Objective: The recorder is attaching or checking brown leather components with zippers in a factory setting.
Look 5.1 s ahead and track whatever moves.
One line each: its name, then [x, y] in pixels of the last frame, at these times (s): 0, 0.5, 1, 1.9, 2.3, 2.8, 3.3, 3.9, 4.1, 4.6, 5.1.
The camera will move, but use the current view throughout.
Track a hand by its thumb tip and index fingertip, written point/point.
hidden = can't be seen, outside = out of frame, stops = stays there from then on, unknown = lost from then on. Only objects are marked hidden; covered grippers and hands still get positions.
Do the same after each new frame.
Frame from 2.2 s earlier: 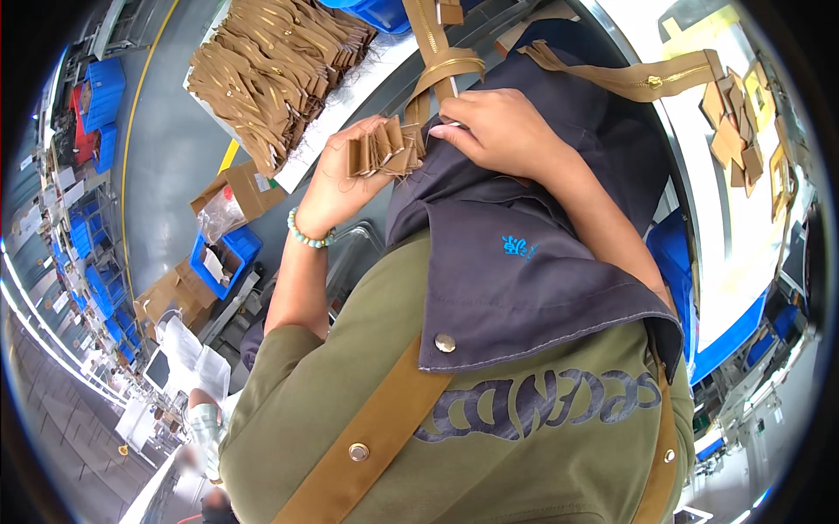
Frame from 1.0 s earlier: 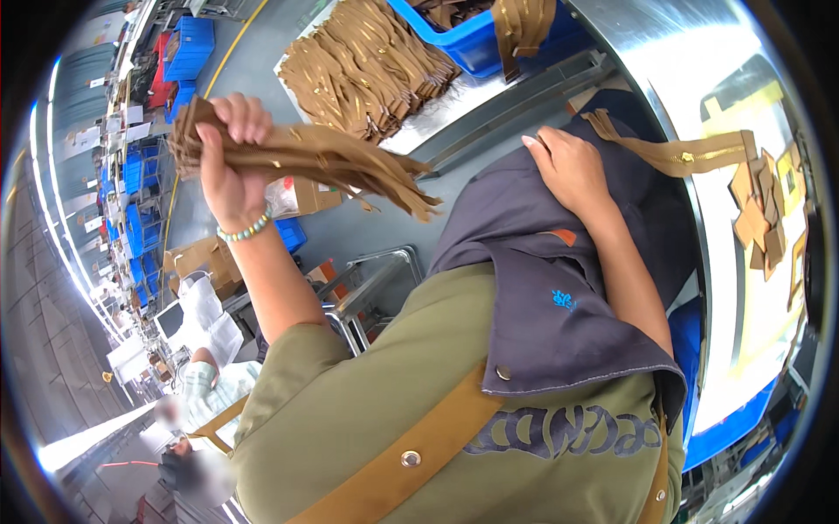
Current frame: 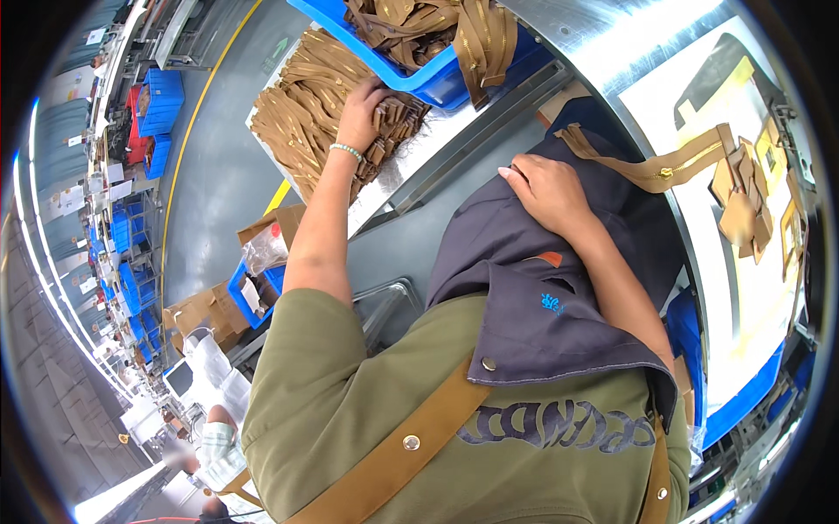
bundle of brown zippers: hidden hidden hidden hidden hidden [495, 137] [551, 188] [535, 181] [548, 185] [542, 180] [470, 240]
chain of thread-linked brown zippers: [484, 46] [484, 46] [484, 46] hidden hidden [509, 56] [531, 82] [528, 77] [540, 89] stops
left hand: [389, 111]/[392, 94] [381, 139]/[387, 93] [402, 86]/[386, 73] [523, 100]/[520, 95] [539, 106]/[542, 109] [483, 145]/[492, 148] [519, 224]/[532, 214] [489, 173]/[488, 124] [508, 185]/[535, 163] [477, 182]/[470, 170] [485, 245]/[489, 243]
right hand: [505, 169]/[525, 177] [509, 163]/[523, 170] [470, 151]/[487, 147] [484, 135]/[487, 125] [498, 138]/[494, 132] [563, 161]/[549, 166] [567, 170]/[559, 171] [528, 207]/[523, 212] [543, 210]/[535, 214] [569, 202]/[557, 194] [519, 199]/[496, 194]

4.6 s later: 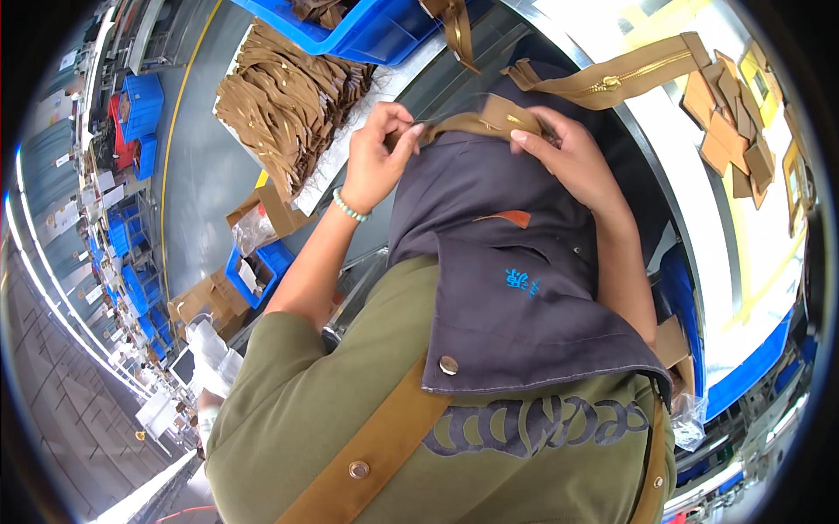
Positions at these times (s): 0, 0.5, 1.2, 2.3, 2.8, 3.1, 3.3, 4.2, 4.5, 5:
bundle of brown zippers: [485, 121] [411, 193] [372, 160] [459, 51] [470, 62] [461, 80] [440, 112] [381, 132] [368, 129] [405, 101]
chain of thread-linked brown zippers: [456, 26] [456, 26] [464, 58] outside outside outside outside [430, 9] [425, 6] outside
small thread snips: hidden hidden hidden hidden hidden hidden [651, 166] [431, 116] hidden hidden
left hand: [417, 132]/[407, 121] [426, 197]/[433, 194] [382, 144]/[377, 146] [438, 36]/[439, 22] [461, 62]/[467, 47] [462, 89]/[475, 96] [445, 96]/[463, 112] [384, 134]/[378, 125] [376, 108]/[370, 118] [402, 83]/[443, 89]
right hand: [514, 140]/[503, 135] [448, 142]/[430, 141] [427, 161]/[445, 161] unknown

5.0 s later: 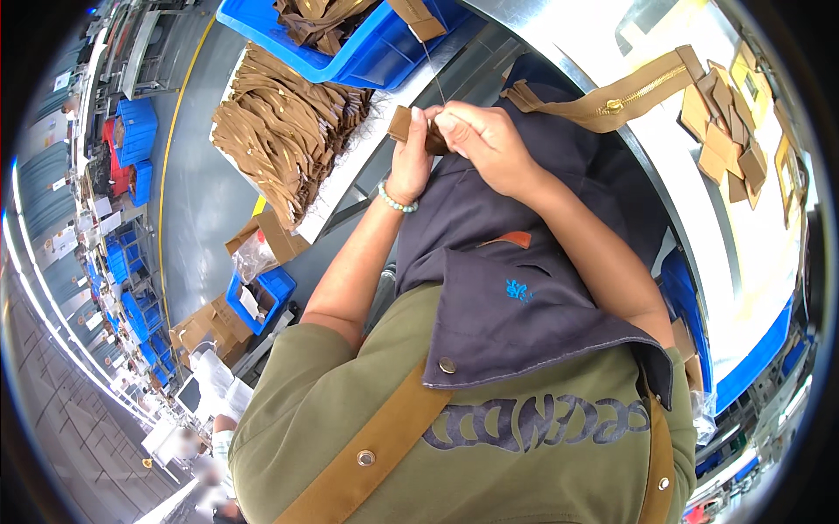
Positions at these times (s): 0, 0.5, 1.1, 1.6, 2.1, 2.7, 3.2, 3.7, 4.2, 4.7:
bundle of brown zippers: [409, 127] [419, 250] [367, 169] [384, 187] [411, 232] [384, 211] [370, 192] [369, 190] [391, 183] [409, 187]
chain of thread-linked brown zippers: [417, 18] [410, 54] [419, 63] [426, 47] [400, 60] [403, 62] [403, 63] [401, 61] [400, 60] [395, 67]
small thread snips: hidden hidden hidden hidden hidden [426, 192] [426, 179] [428, 170] hidden hidden
left hand: [406, 108]/[445, 113] [448, 248]/[421, 251] [382, 130]/[391, 123] [422, 173]/[427, 180] [429, 222]/[421, 212] [392, 199]/[379, 194] [384, 184]/[378, 187] [394, 173]/[382, 188] [415, 163]/[433, 154] [454, 191]/[433, 188]
right hand: [439, 121]/[437, 135] [429, 197]/[439, 190] [425, 187]/[451, 183] [439, 186]/[443, 188] [418, 182]/[401, 176] [423, 202]/[444, 193] [420, 189]/[444, 184] [423, 179]/[444, 181] [428, 166]/[427, 178] [426, 147]/[398, 131]

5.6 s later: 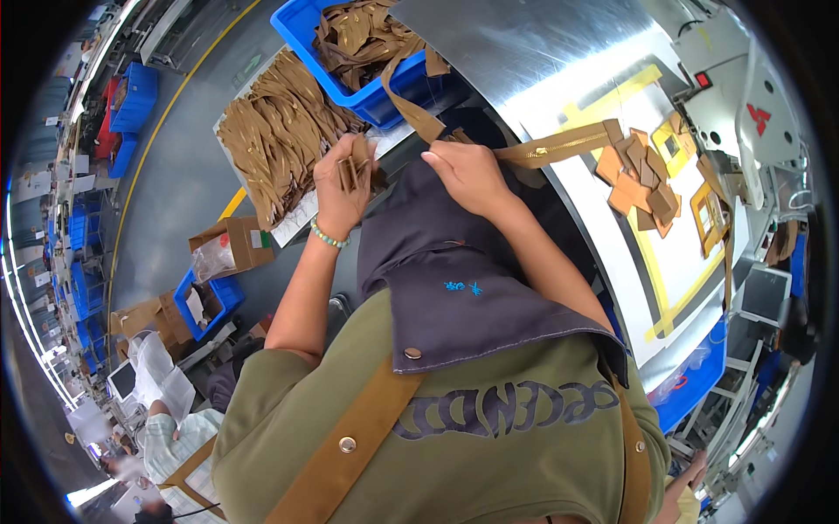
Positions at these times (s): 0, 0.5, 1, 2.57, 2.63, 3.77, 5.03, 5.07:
bundle of brown zippers: [357, 168] [369, 158] [346, 222] [316, 226] [321, 227] [310, 230] [286, 209] [287, 226]
chain of thread-linked brown zippers: [409, 105] [404, 91] [404, 99] [374, 131] [377, 131] [399, 132] [335, 131] [327, 133]
small thread snips: hidden hidden hidden hidden hidden hidden [796, 243] [789, 214]
left hand: [370, 157]/[367, 158] [412, 161]/[410, 159] [357, 217]/[355, 203] [346, 221]/[344, 216] [351, 224]/[350, 219] [295, 190]/[300, 171] [305, 215]/[309, 180] [313, 217]/[316, 188]
right hand: [426, 157]/[441, 164] [448, 130]/[437, 145] [390, 192]/[398, 183] [422, 161]/[402, 172] [417, 166]/[395, 175] [406, 182]/[420, 190] [698, 241]/[626, 195] [704, 227]/[641, 186]

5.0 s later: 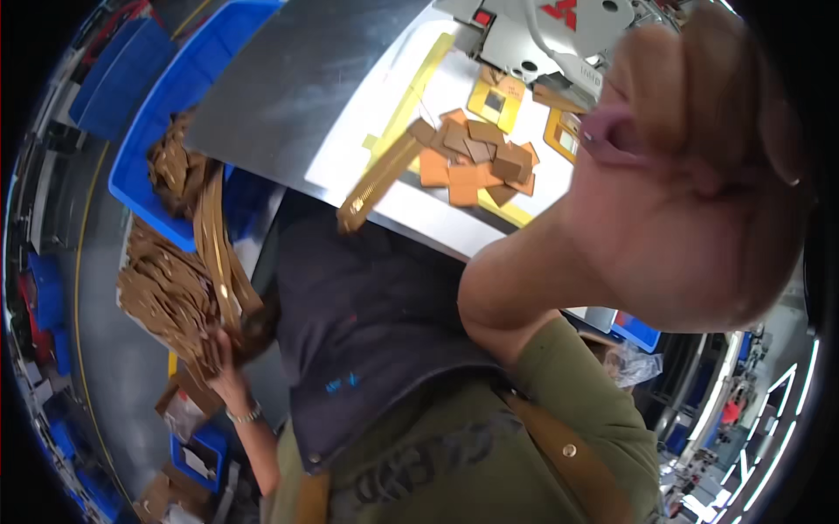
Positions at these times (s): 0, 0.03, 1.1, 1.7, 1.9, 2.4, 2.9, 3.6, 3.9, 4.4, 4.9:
bundle of brown zippers: [220, 347] [228, 362] [247, 372] [260, 355] [241, 359] [202, 380] [234, 363] [234, 356] [222, 346] [246, 320] [199, 379]
chain of thread-linked brown zippers: [223, 262] [217, 269] [244, 264] [251, 257] [249, 248] [245, 236] [252, 232] [251, 253] [252, 247] [234, 227] [234, 227]
small thread snips: [636, 141] [595, 114] [537, 73] [304, 322] hidden hidden hidden [292, 265] [306, 265] [311, 252] [316, 240]
left hand: [237, 345]/[225, 314] [244, 344]/[234, 318] [268, 349]/[261, 338] [273, 341]/[264, 323] [257, 340]/[246, 329] [184, 409]/[183, 396] [188, 356]/[196, 360] [240, 368]/[253, 364] [239, 358]/[236, 344] [229, 308]/[242, 296] [217, 361]/[206, 355]
right hand: [397, 304]/[323, 292] [420, 266]/[344, 265] [427, 179]/[379, 218] [298, 333]/[312, 328] [302, 317]/[321, 315] [312, 276]/[329, 278] [322, 264]/[338, 264] [285, 279]/[286, 267] [298, 276]/[286, 270] [330, 348]/[315, 339] [305, 253]/[305, 247]

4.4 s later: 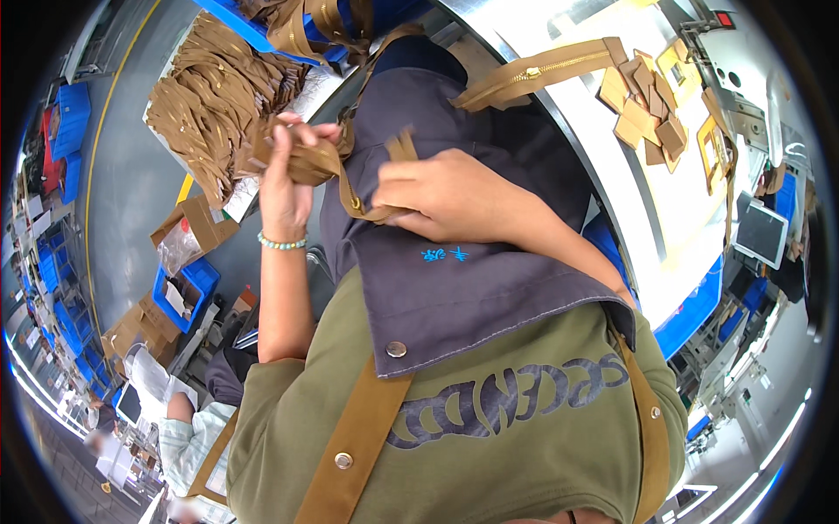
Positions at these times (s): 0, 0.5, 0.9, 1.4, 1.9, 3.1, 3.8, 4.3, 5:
bundle of brown zippers: [288, 152] [198, 219] [287, 199] [302, 185] [298, 194] [281, 200] [319, 213] [306, 207] [358, 155]
chain of thread-linked brown zippers: [321, 29] [321, 29] [327, 36] [328, 37] [319, 53] [334, 74] [334, 74] [353, 94] [338, 67]
small thread snips: [402, 98] [408, 89] [339, 76] [331, 96] hidden [408, 83] hidden hidden hidden
left hand: [272, 131]/[295, 120] [231, 198]/[217, 188] [312, 185]/[311, 183] [318, 175]/[312, 167] [314, 180]/[312, 172] [307, 190]/[305, 178] [345, 218]/[339, 201] [325, 218]/[321, 186] [382, 159]/[408, 123]
right hand: [395, 218]/[381, 201] [390, 97]/[389, 92] [342, 104]/[341, 97] [318, 117]/[311, 111] [309, 129]/[305, 122] [393, 85]/[381, 77] [338, 159]/[331, 169] [368, 188]/[381, 179] [386, 226]/[408, 207]

